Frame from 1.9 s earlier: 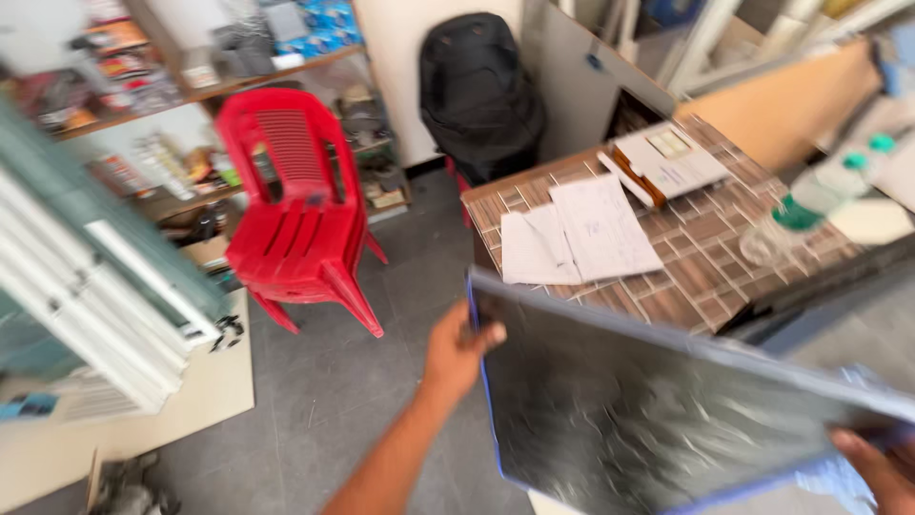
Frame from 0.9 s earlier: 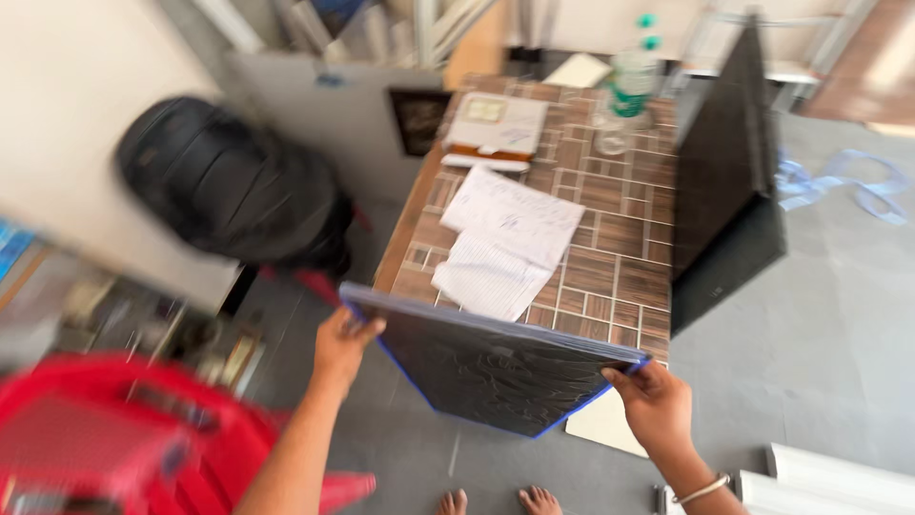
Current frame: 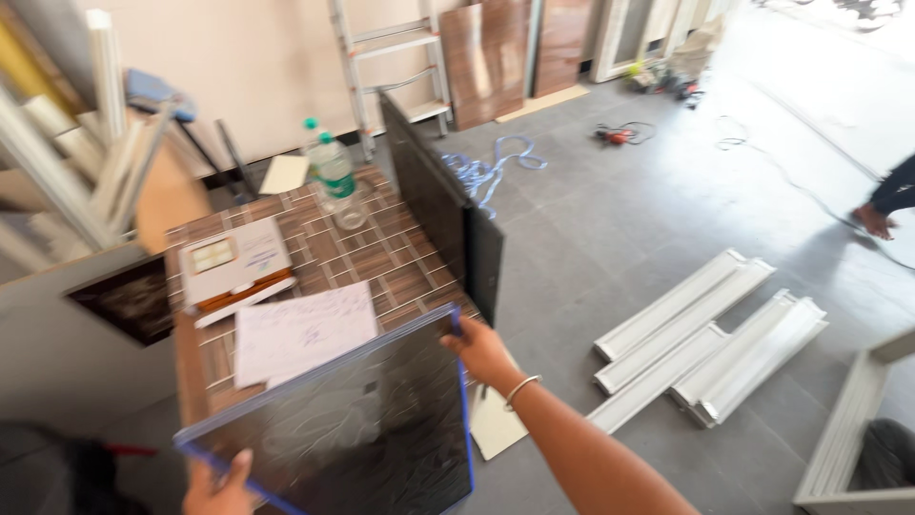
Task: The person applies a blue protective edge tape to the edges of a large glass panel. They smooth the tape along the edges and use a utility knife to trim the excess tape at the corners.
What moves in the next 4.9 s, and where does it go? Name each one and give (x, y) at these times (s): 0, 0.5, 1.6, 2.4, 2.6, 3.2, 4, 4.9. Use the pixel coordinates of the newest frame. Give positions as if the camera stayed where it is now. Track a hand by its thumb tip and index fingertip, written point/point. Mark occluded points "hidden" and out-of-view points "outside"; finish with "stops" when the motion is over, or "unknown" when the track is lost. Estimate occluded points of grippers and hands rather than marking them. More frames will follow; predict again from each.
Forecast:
blue-edged dark glass panel: (350, 429) (362, 427) hidden hidden hidden hidden hidden (377, 358)
long blue edge tape: (483, 169) (483, 169) (483, 169) (483, 169) (483, 169) (483, 169) (431, 205) (400, 147)
left hand: (246, 421)/(210, 391) (254, 459)/(202, 446) (553, 200)/(564, 216) (419, 121)/(434, 135) (399, 86)/(384, 101) (454, 239)/(443, 238) (434, 251)/(419, 255) (448, 200)/(449, 212)
right hand: (438, 335)/(442, 322) (448, 355)/(452, 316) (606, 183)/(576, 191) (450, 89)/(435, 93) (421, 134)/(415, 140) (431, 225)/(432, 229) (424, 262)/(419, 265) (374, 104)/(374, 106)

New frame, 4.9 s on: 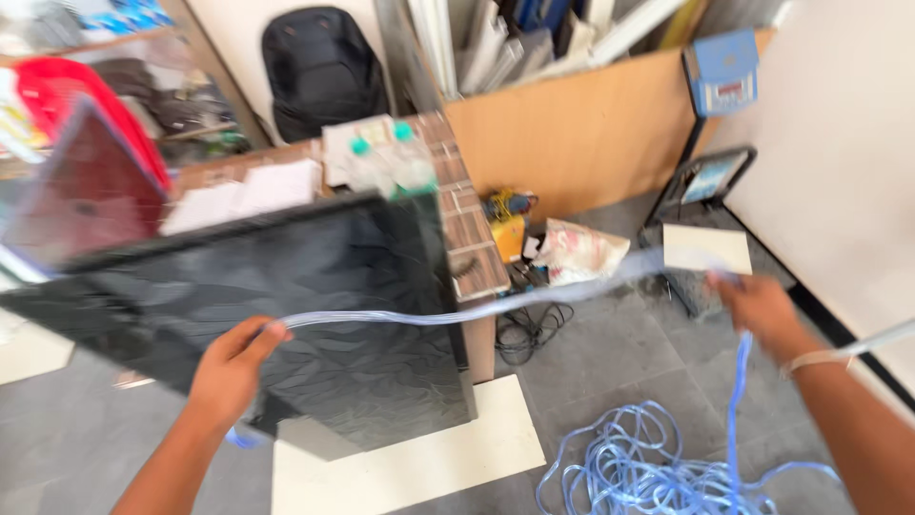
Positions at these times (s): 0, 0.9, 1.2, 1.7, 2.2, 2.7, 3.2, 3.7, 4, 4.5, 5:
large patterned dark glass panel: (336, 336) (336, 336) (336, 336) (336, 336) (336, 336) (387, 363) (404, 356) (398, 365) (398, 367) (403, 365) (405, 366)
long blue edge tape: (500, 305) (419, 329) (421, 259) (461, 317) (352, 310) (314, 288) (278, 291) (277, 302) (308, 309) (326, 292) (353, 287)
left hand: (279, 325)/(289, 336) (342, 375)/(338, 362) (319, 302)/(312, 297) (405, 284)/(402, 265) (271, 296)/(282, 291) (185, 299)/(155, 283) (171, 291)/(180, 275) (168, 306)/(173, 292) (164, 307)/(167, 297) (185, 338)/(160, 316) (249, 312)/(233, 275)
right hand: (696, 293)/(703, 299) (405, 336)/(428, 317) (469, 220)/(488, 206) (469, 292)/(458, 287) (305, 307)/(308, 293) (253, 288)/(255, 283) (198, 285)/(211, 282) (170, 303)/(206, 297) (234, 328)/(231, 295) (321, 272)/(320, 255) (309, 265)/(299, 248)

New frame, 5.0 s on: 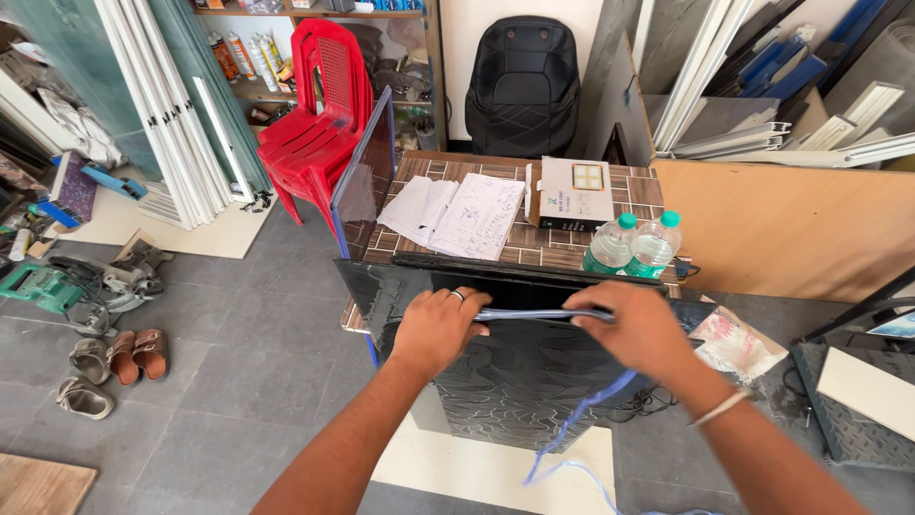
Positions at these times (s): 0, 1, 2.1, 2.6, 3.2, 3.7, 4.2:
large patterned dark glass panel: (515, 379) (512, 383) (553, 394) (530, 397) (549, 388) (532, 380) (549, 380)
long blue edge tape: (532, 315) (562, 325) (615, 342) (630, 332) (637, 325) (561, 320) (547, 318)
left hand: (488, 331)/(484, 296) (529, 336)/(528, 302) (566, 347)/(569, 307) (610, 363)/(598, 331) (607, 346)/(598, 320) (663, 345)/(673, 311) (655, 352)/(659, 320)
right hand: (570, 325)/(563, 305) (653, 355)/(647, 341) (752, 383)/(732, 370) (730, 331)/(720, 325) (727, 348)/(723, 342) (737, 335)/(730, 330) (702, 342)/(694, 342)

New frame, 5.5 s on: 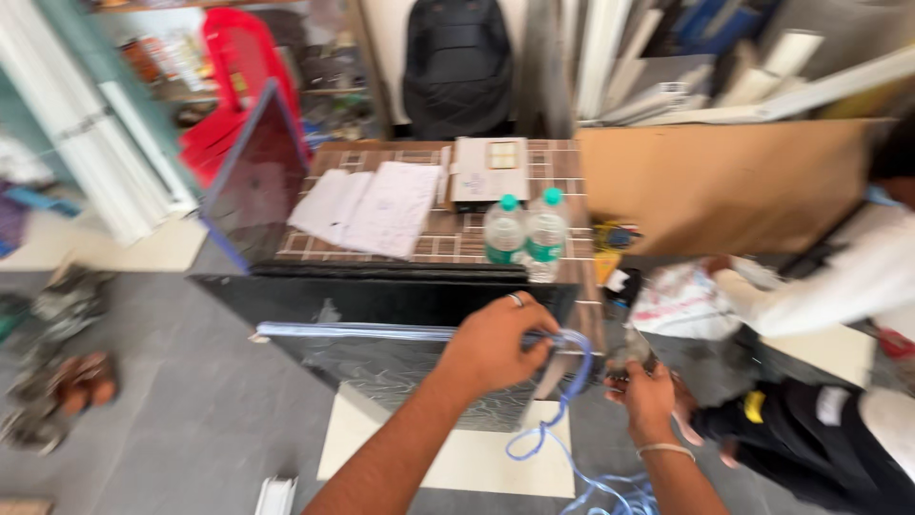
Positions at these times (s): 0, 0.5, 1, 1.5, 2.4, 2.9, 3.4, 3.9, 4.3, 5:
large patterned dark glass panel: (415, 375) (405, 382) (398, 380) (405, 377) (400, 371) (399, 383) (397, 385) (396, 381) (398, 379) (391, 370)
long blue edge tape: (422, 333) (428, 326) (430, 329) (435, 324) (436, 317) (437, 328) (435, 326) (437, 321) stops
flat metal cutting blade: (633, 352) (564, 356) (562, 366) (561, 342) (567, 337) (626, 311) (639, 271) (653, 279) (582, 337) (570, 334)
left hand: (546, 345)/(551, 330) (546, 335)/(541, 323) (544, 339)/(541, 328) (547, 334)/(542, 322) (549, 328)/(544, 317) (548, 336)/(548, 325) (548, 338)/(547, 325) (549, 331)/(543, 320) (547, 325)/(545, 314) (552, 324)/(548, 310)
right hand: (628, 352)/(624, 346) (558, 383)/(578, 359) (550, 392)/(573, 366) (553, 373)/(580, 341) (555, 364)/(581, 349) (620, 301)/(670, 301) (641, 276)/(653, 263) (652, 288)/(667, 276) (579, 361)/(607, 341) (562, 362)/(589, 336)

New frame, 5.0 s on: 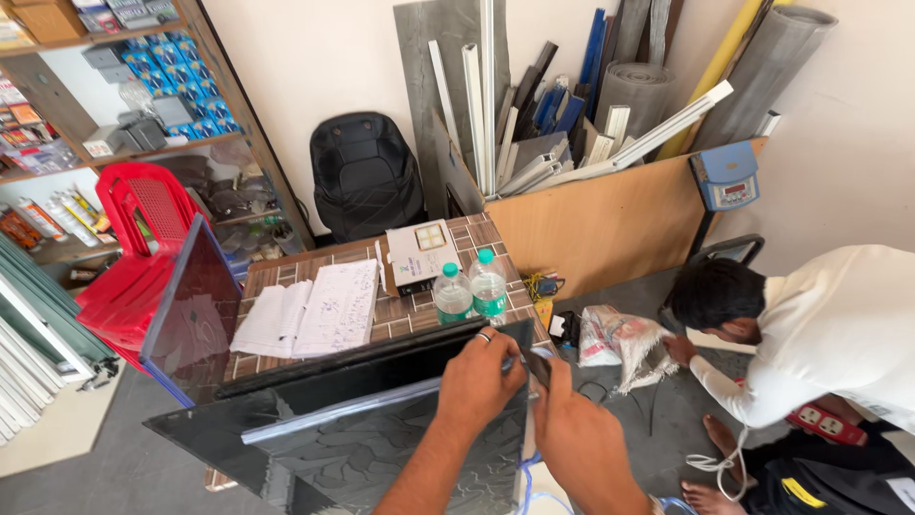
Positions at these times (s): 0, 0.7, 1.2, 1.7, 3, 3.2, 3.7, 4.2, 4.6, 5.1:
large patterned dark glass panel: (383, 458) (382, 463) (381, 470) (370, 472) (380, 461) (378, 460) (379, 463) (383, 461) (400, 459) (405, 457)
long blue edge tape: (417, 389) (420, 392) (423, 395) (420, 396) (417, 393) (414, 392) (416, 393) (416, 397) (415, 400) (414, 410)
flat metal cutting blade: (538, 366) (535, 355) (541, 370) (540, 370) (577, 296) (552, 347) (533, 368) (533, 363) (600, 343) (543, 380)
left hand: (519, 364)/(512, 353) (520, 366)/(513, 356) (522, 370)/(517, 360) (522, 371)/(517, 360) (519, 369)/(512, 358) (517, 367)/(511, 356) (518, 365)/(512, 352) (517, 370)/(514, 360) (516, 374)/(508, 362) (519, 396)/(510, 375)
right hand: (539, 394)/(553, 363) (535, 376)/(552, 353) (544, 395)/(559, 373) (540, 395)/(554, 372) (579, 307)/(596, 290) (558, 367)/(571, 340) (532, 391)/(547, 365) (532, 385)/(546, 356) (608, 357)/(604, 351) (532, 370)/(529, 366)

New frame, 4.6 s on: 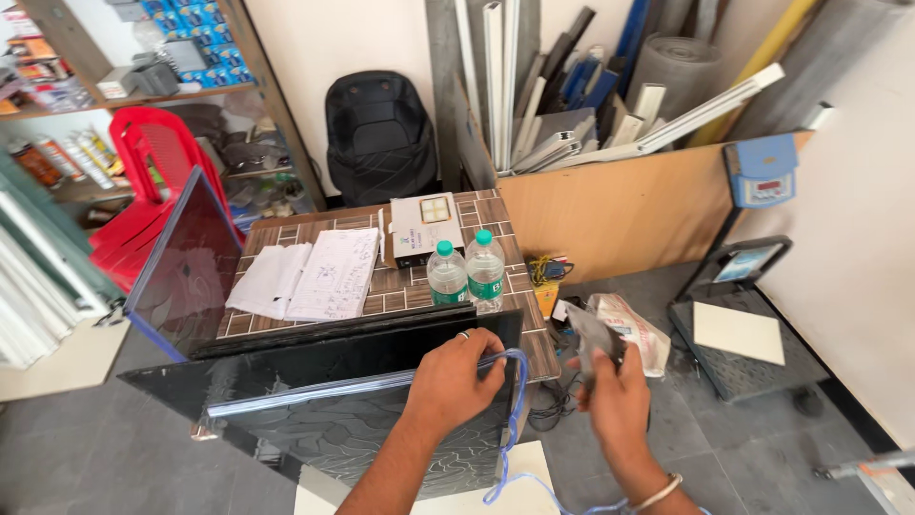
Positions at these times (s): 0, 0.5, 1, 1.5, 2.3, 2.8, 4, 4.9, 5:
large patterned dark glass panel: (372, 436) (377, 435) (375, 442) (372, 441) (371, 450) (372, 443) (362, 434) (354, 428) (356, 427)
flat metal cutting blade: (593, 338) (533, 367) hidden hidden hidden (534, 363) (600, 364) (563, 348) (540, 368)
left hand: (500, 363)/(493, 350) (501, 385)/(493, 363) (496, 387)/(496, 354) (495, 391)/(507, 339) (502, 379)/(494, 363) (502, 382)/(497, 369) (500, 364)/(495, 354) (501, 354)/(498, 347) (502, 352)/(499, 345)
right hand: (599, 354)/(596, 347) (523, 356)/(521, 351) (513, 378)/(513, 345) (544, 357)/(538, 346) (548, 365)/(549, 353) (529, 357)/(534, 355) (593, 371)/(593, 370) (553, 361)/(551, 360) (533, 381)/(545, 371)

